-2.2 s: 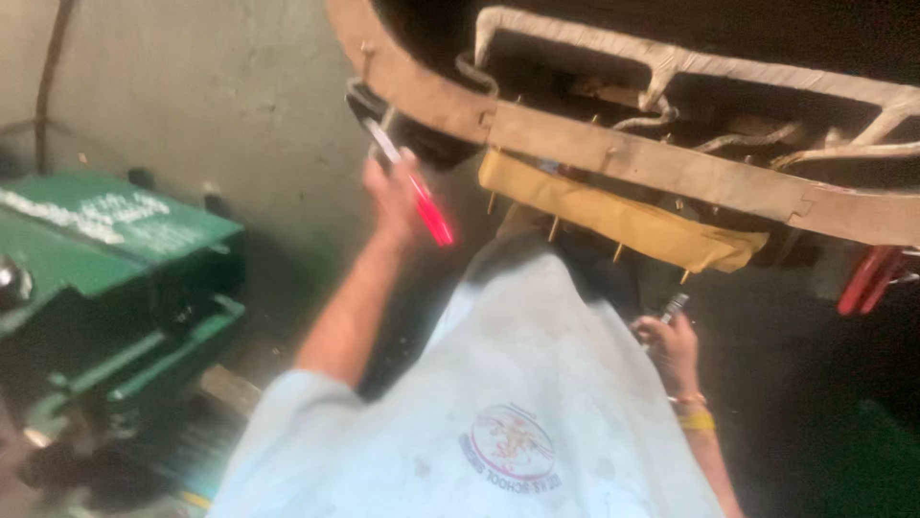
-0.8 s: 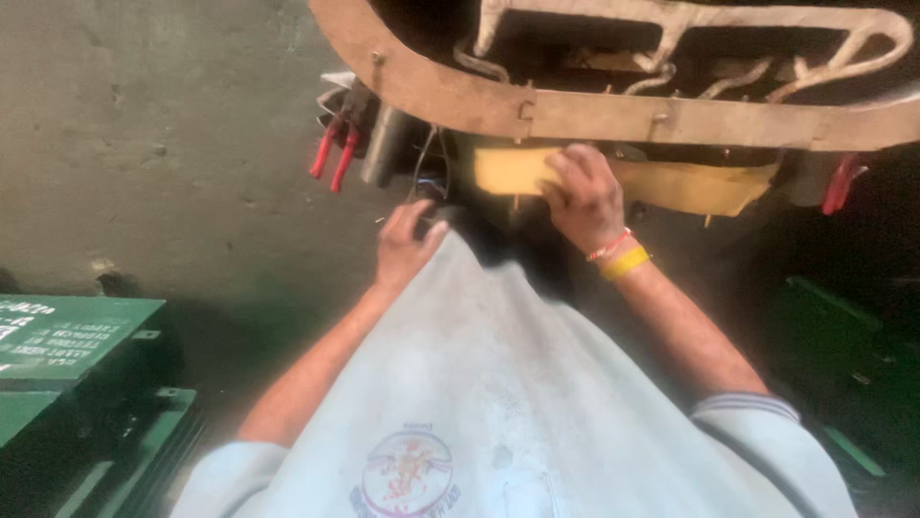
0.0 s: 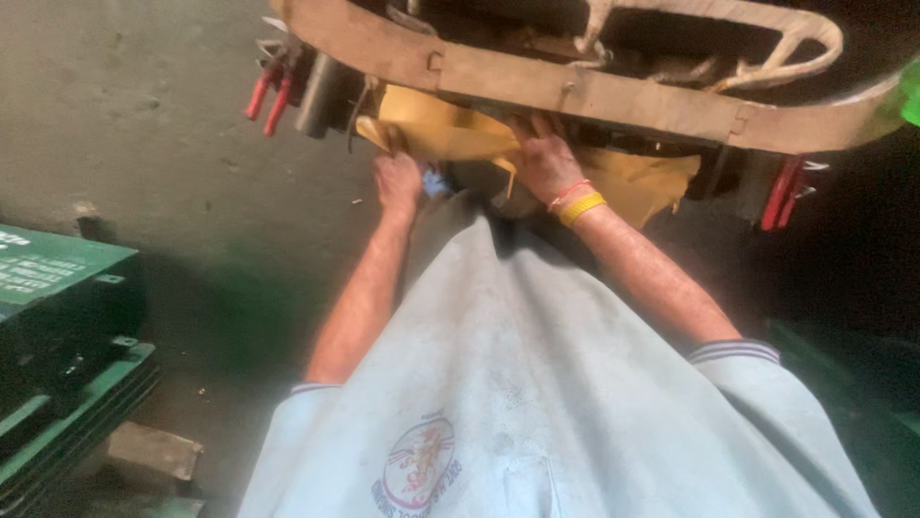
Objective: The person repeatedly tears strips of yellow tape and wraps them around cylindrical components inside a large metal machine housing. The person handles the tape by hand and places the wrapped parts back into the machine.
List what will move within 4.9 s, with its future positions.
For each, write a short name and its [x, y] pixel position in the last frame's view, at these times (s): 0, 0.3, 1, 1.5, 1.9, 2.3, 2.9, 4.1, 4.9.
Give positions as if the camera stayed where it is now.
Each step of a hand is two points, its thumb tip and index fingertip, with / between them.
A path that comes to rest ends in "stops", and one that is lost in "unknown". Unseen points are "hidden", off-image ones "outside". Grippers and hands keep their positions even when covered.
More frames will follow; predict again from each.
yellow paper tape strip: [467, 132] [459, 131] [494, 130] [256, 20] [335, 343] [375, 246] [408, 259] [382, 289] [488, 305]
left hand: [402, 138]/[398, 140] [423, 150]/[409, 159] [452, 109]/[465, 88] outside [328, 312]/[346, 284] [309, 219]/[315, 215] [258, 242]/[261, 235] [202, 250]/[223, 249] [401, 262]/[397, 255]
right hand: [508, 157]/[511, 120] [526, 154]/[529, 131] [493, 198]/[486, 168] [543, 175]/[543, 149] [530, 217]/[556, 127] [532, 330]/[494, 279] [544, 287]/[543, 280] [518, 306]/[516, 307] [588, 359]/[582, 359]

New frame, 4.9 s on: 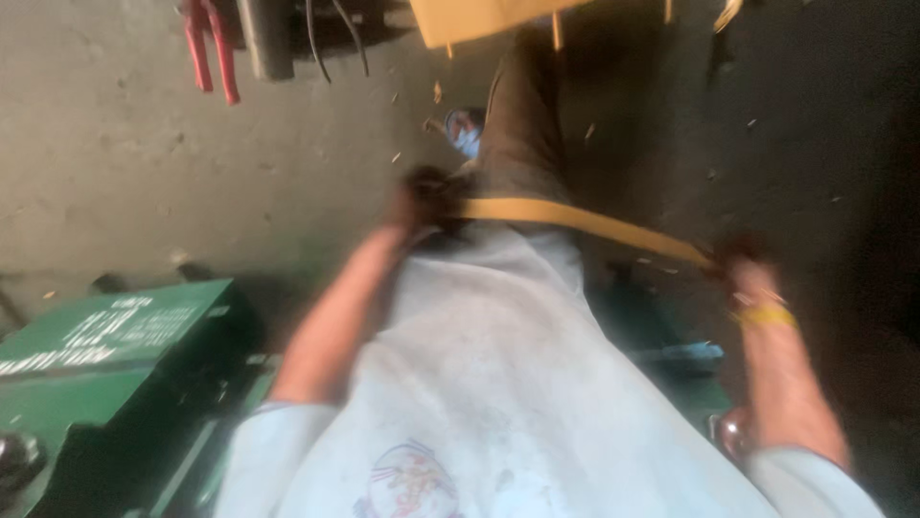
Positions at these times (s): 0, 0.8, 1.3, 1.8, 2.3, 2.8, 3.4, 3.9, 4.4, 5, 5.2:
yellow paper tape strip: [575, 219] [654, 232] [592, 231] [626, 181] [657, 136] outside outside outside [634, 111] [525, 163] [528, 117]
left hand: [457, 203]/[450, 198] [610, 250]/[660, 184] [519, 203]/[545, 177] [371, 185]/[371, 165] [658, 192]/[665, 172] outside outside outside [622, 135]/[666, 100] [508, 185]/[553, 163] [530, 127]/[573, 96]
right hand: [730, 242]/[721, 245] [617, 233]/[629, 213] [663, 204]/[746, 167] unknown

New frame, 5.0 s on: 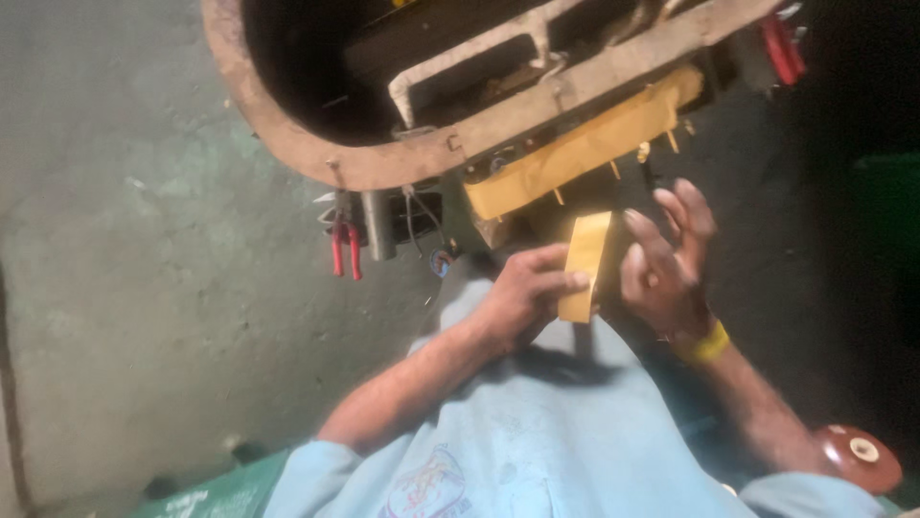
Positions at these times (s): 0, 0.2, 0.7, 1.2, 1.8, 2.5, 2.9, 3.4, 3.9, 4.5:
yellow paper tape strip: [585, 266] [581, 244] [617, 86] [522, 127] [499, 39] [491, 27] [525, 49] [508, 33] [511, 28] [528, 45]
left hand: [581, 279]/[598, 263] [584, 248]/[598, 229] [429, 83]/[419, 51] [362, 1]/[355, 18] [409, 9]/outside outside outside outside outside outside
right hand: [624, 251]/[614, 227] [610, 217]/[597, 191] [615, 87]/[608, 90] [536, 115]/[522, 121] outside outside outside outside outside outside

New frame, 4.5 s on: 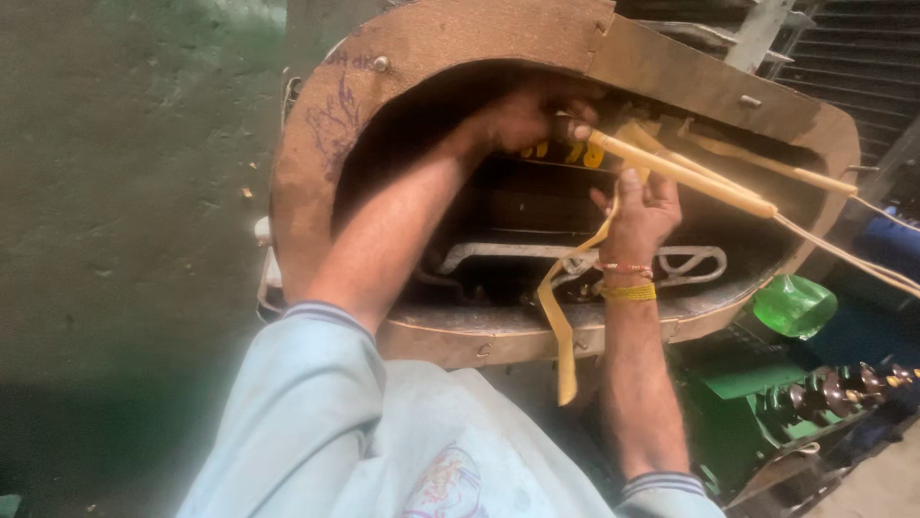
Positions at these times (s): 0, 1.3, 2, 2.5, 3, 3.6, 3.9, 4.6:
yellow paper tape strip: [575, 256] [542, 257] [550, 255] [574, 260] [573, 259] [569, 137] [698, 68] [672, 92]
lead wire with yellow paper sleeve: [684, 174] [685, 179] [691, 171] [694, 169] [698, 163] [691, 176] [680, 180] [665, 192]
left hand: [588, 137]/[604, 91] [575, 122]/[594, 97] [575, 143]/[605, 121] [588, 152]/[598, 133] [571, 161]/[603, 130] [587, 142]/[595, 128] [596, 134]/[591, 131] [601, 139]/[595, 121]
right hand: [625, 172]/[651, 156] [584, 144]/[586, 139] [583, 162]/[579, 159] [581, 173]/[571, 174] [584, 171]/[589, 194] [633, 169]/[630, 118] [645, 201]/[667, 176] [589, 155]/[608, 146]

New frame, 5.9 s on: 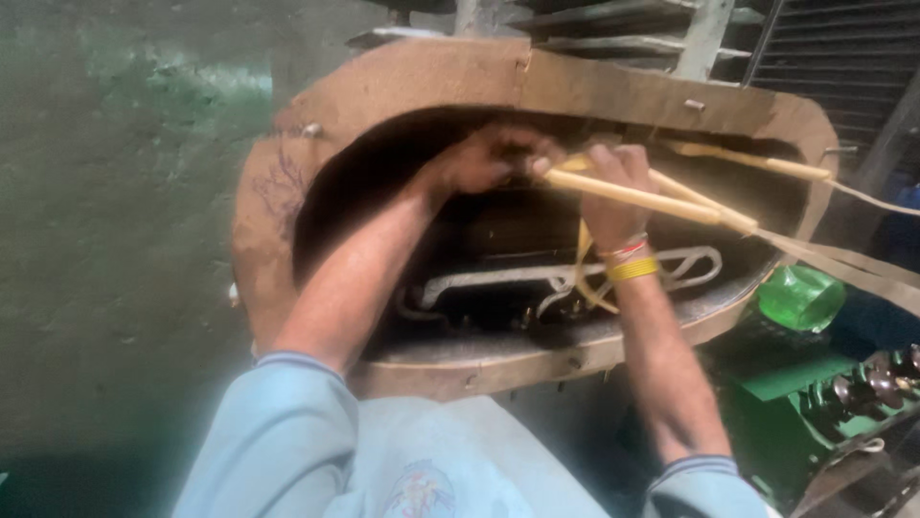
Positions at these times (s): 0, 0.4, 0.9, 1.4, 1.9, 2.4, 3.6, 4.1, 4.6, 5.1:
yellow paper tape strip: [584, 245] [562, 245] [538, 239] [527, 220] [531, 215] [556, 256] [554, 236] [576, 202] [549, 226] [477, 256]
lead wire with yellow paper sleeve: [632, 197] [650, 185] [653, 178] [651, 194] [647, 205] [647, 202] [646, 182] [654, 184] [660, 196] [659, 187]
left hand: [544, 174]/[563, 154] [551, 178]/[569, 159] [556, 193]/[571, 161] [560, 183]/[570, 161] [566, 165]/[577, 159] [565, 163]/[565, 154] [554, 171]/[577, 157] [541, 169]/[581, 153] [569, 175]/[589, 164] [564, 164]/[582, 157]
right hand: [584, 164]/[586, 154] [566, 212]/[566, 212] [543, 208]/[538, 219] [615, 178]/[621, 165] [600, 195]/[604, 176] [575, 238]/[563, 271] [557, 243]/[572, 246] [578, 221]/[576, 200] [539, 234]/[534, 252] [603, 218]/[591, 225]

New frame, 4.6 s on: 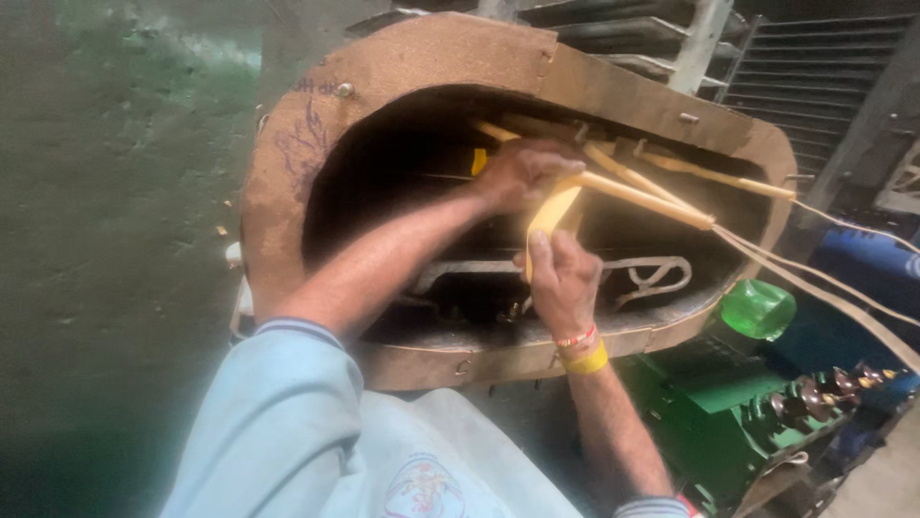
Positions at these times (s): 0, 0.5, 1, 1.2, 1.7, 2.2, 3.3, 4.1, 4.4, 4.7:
yellow paper tape strip: [549, 219] [467, 249] [495, 201] [489, 206] [521, 193] [555, 214] [439, 191] [502, 117] [546, 124] [567, 124]
lead wire with yellow paper sleeve: [647, 201] [645, 195] [626, 218] [615, 240] [605, 234] [629, 221] [635, 200] [608, 228] [639, 200] [642, 204]
left hand: [564, 176]/[583, 167] [559, 165]/[575, 161] [570, 161]/[576, 164] [564, 178]/[558, 156] [563, 179]/[551, 147] [564, 187]/[580, 152] [561, 179]/[565, 176] [564, 171]/[558, 177] [567, 154]/[575, 156] [552, 173]/[573, 171]
right hand: [540, 225]/[531, 243] [598, 216]/[585, 223] [592, 217]/[599, 191] [569, 216]/[561, 209] [580, 197]/[581, 187] [544, 230]/[545, 242] [468, 295]/[477, 252] [545, 182]/[561, 179] [561, 174]/[564, 186] [569, 175]/[566, 181]

